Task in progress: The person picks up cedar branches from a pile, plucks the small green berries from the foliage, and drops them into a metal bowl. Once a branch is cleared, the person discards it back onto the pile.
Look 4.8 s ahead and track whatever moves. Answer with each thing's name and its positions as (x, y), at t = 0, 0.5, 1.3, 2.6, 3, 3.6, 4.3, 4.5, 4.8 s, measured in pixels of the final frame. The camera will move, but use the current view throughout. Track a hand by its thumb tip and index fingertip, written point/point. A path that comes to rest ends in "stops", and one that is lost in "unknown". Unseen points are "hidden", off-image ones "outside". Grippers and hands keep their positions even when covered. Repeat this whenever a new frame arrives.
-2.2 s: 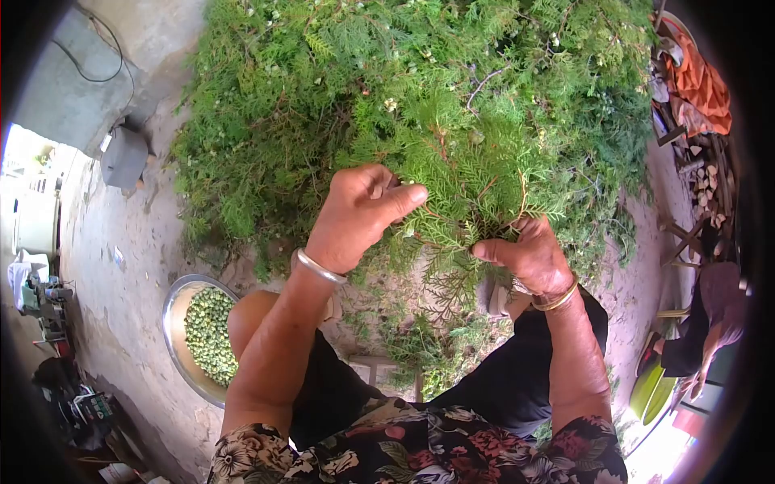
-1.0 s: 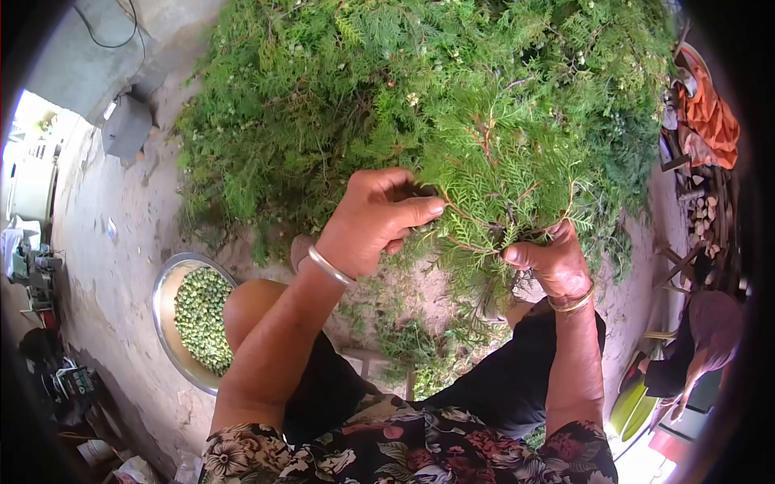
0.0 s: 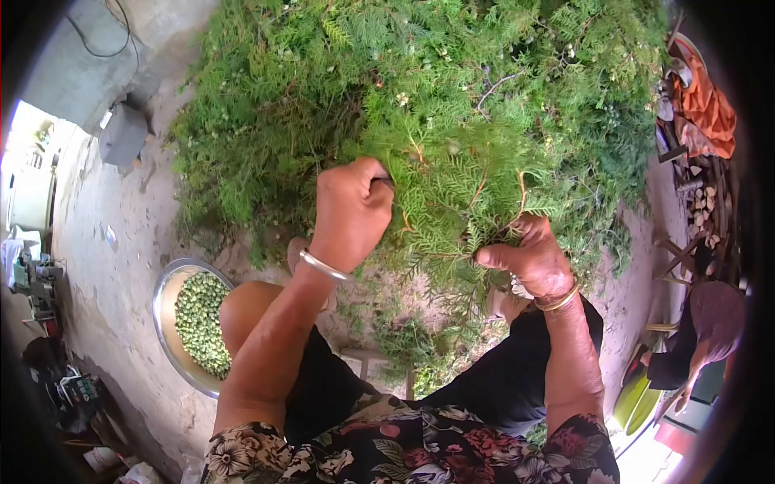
green cedar branch: (463, 200) (485, 181) (462, 183) (467, 181) (457, 190) (494, 184) (481, 181) (477, 182) (470, 185)
left hand: (378, 184)/(380, 189) (329, 145)/(348, 141) (394, 195)/(391, 181) (406, 205)/(394, 205) (348, 171)/(350, 162) (414, 211)/(419, 202) (424, 220)/(411, 227) (424, 223)/(406, 228) (424, 214)/(407, 217)
right hand: (478, 257)/(482, 237) (510, 225)/(519, 210) (502, 217)/(504, 195) (496, 215)/(500, 215) (488, 227)/(489, 225) (513, 207)/(519, 209) (499, 209)/(506, 212) (496, 215)/(496, 212) (495, 215)/(492, 215)

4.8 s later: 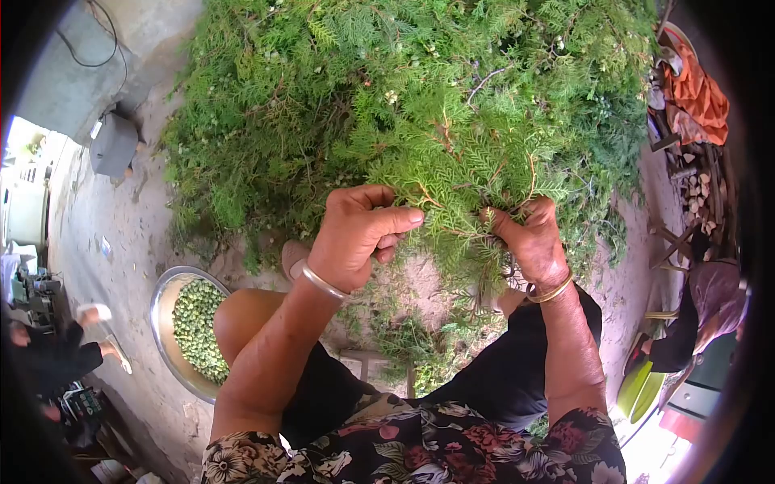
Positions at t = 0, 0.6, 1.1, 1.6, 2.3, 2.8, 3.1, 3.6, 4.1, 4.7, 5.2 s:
green cedar branch: (463, 181) (466, 179) (496, 178) (470, 181) (527, 183) (527, 204) (527, 207) (511, 183) (539, 193) (494, 190) (462, 223)
left hand: (417, 213)/(399, 217) (394, 187)/(393, 186) (342, 170)/(374, 152) (425, 215)/(422, 193) (169, 278)/(157, 266) (146, 331)/(143, 341) (145, 334)/(139, 334) (472, 259)/(465, 246) (397, 193)/(398, 204) (494, 247)/(488, 242) (494, 280)/(494, 262)
right hand: (489, 211)/(486, 211) (484, 203)/(485, 205) (512, 195)/(507, 195) (487, 202)/(484, 211) (585, 173)/(577, 166) (568, 194)/(548, 176) (571, 195)/(554, 187) (552, 184)/(544, 203) (595, 178)/(569, 184) (535, 207)/(523, 202) (498, 238)/(516, 232)

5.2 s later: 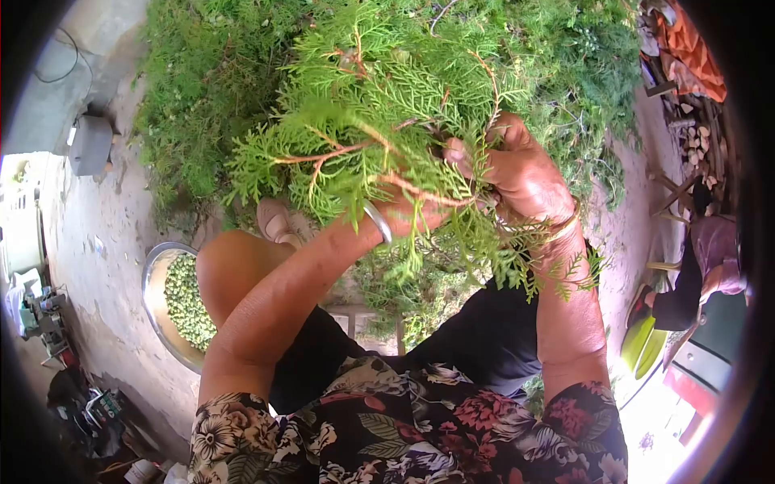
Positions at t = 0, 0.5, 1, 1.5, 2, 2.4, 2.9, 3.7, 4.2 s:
green cedar branch: (406, 145) (439, 117) (433, 113) (382, 95) (389, 89) (399, 97) (462, 98) (419, 100) (378, 118)
handful of green cedar berries: hidden hidden hidden hidden hidden hidden (313, 130) (332, 136) hidden
left hand: (458, 213)/(459, 192) (450, 191)/(445, 178) (433, 150)/(424, 152) (382, 134)/(378, 134) (310, 103)/(321, 87) (298, 90)/(318, 89) (311, 100)/(323, 86) (338, 98)/(351, 88) (382, 174)/(390, 145)
right hand: (442, 153)/(471, 147) (492, 116)/(493, 134) (484, 100)/(472, 96) (424, 145)/(426, 137) (421, 124)/(424, 92) (460, 100)/(457, 82) (541, 75)/(517, 85) (449, 97)/(439, 97) (401, 129)/(406, 131)

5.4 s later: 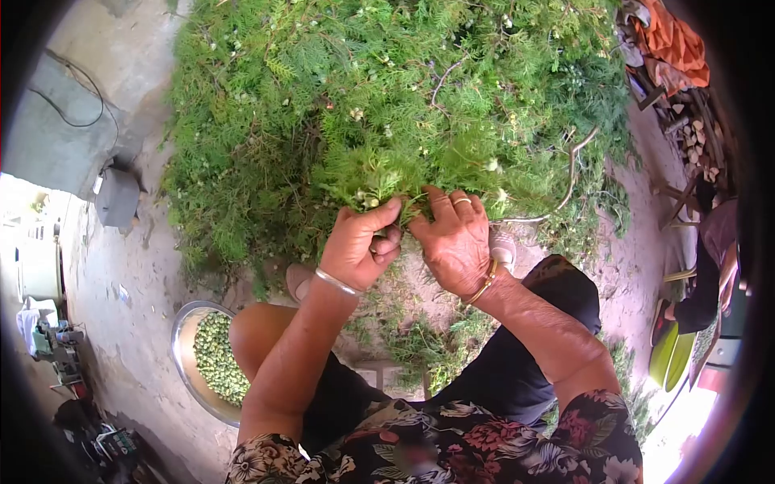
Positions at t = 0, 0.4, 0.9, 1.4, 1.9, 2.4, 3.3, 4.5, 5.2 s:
green cedar branch: (430, 175) (397, 191) (402, 210) (403, 212) (494, 158) (473, 162) (448, 166) (407, 250) (405, 261)
left hand: (393, 201)/(394, 199) (376, 201)/(379, 200) (381, 208)/(383, 194) (374, 220)/(374, 199) (294, 174)/(336, 176) (370, 174)/(371, 169) (326, 184)/(335, 173) (382, 241)/(382, 219) (353, 197)/(369, 194)
right hand: (429, 234)/(419, 214) (424, 224)/(422, 201) (413, 230)/(414, 243) (428, 220)/(413, 223) (487, 190)/(481, 183) (475, 197)/(462, 167) (476, 205)/(466, 189) (427, 238)/(467, 251) (429, 259)/(446, 256)

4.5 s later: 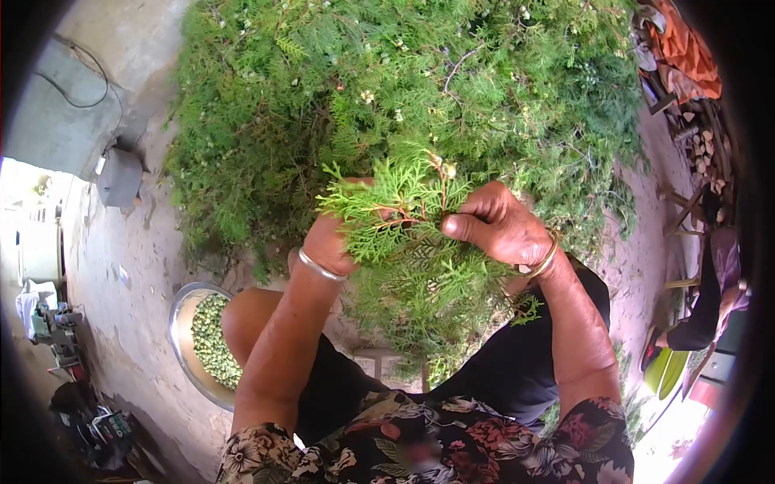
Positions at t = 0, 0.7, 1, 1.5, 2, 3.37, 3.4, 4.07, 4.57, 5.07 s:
green cedar branch: (418, 236) (415, 247) (417, 259) (415, 257) (405, 251) (402, 284) (402, 284) (405, 271) (411, 178) (411, 179)
handful of green cedar berries: hidden hidden hidden hidden hidden hidden hidden hidden (308, 191) (339, 208)
left hand: (392, 225)/(393, 203) (363, 178)/(380, 176) (399, 200)/(412, 198) (380, 203)/(399, 190) (337, 178)/(335, 171) (395, 217)/(408, 195) (396, 217)/(409, 198) (372, 208)/(372, 188) (300, 171)/(313, 160) (326, 193)/(334, 180)
right hand: (440, 224)/(480, 240) (441, 246)/(459, 244) (438, 253)/(451, 251) (435, 255)/(451, 252) (430, 246)/(454, 242) (423, 282)/(447, 277) (422, 281)/(446, 276) (427, 263)/(456, 261) (450, 192)/(469, 210) (434, 194)/(433, 184)

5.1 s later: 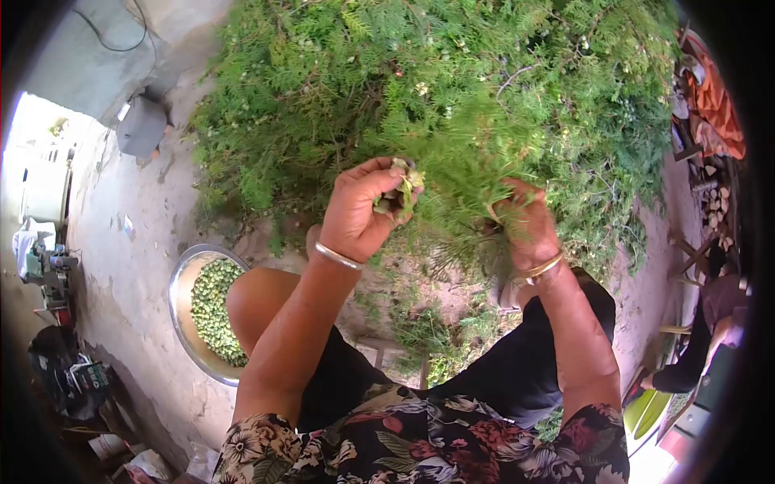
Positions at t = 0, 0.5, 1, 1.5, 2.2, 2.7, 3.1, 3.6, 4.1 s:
green cedar branch: (472, 175) (482, 177) (480, 176) (484, 184) (482, 191) (488, 180) (529, 177) (559, 207) (546, 261)
handful of green cedar berries: (402, 190) (453, 209) (462, 208) (460, 226) (455, 235) (422, 224) (196, 253) hidden hidden
left hand: (393, 172)/(401, 161) (453, 207)/(457, 197) (472, 204)/(465, 193) (475, 207)/(474, 196) (474, 219)/(477, 207) (427, 197)/(435, 198) (174, 235)/(192, 227) (171, 317)/(161, 306) (208, 365)/(177, 323)
right hand: (493, 194)/(490, 185) (471, 216)/(475, 202) (472, 219)/(485, 209) (489, 220)/(498, 217) (492, 225)/(502, 232) (510, 197)/(516, 209) (589, 176)/(570, 168) (640, 205)/(621, 191) (671, 260)/(640, 230)

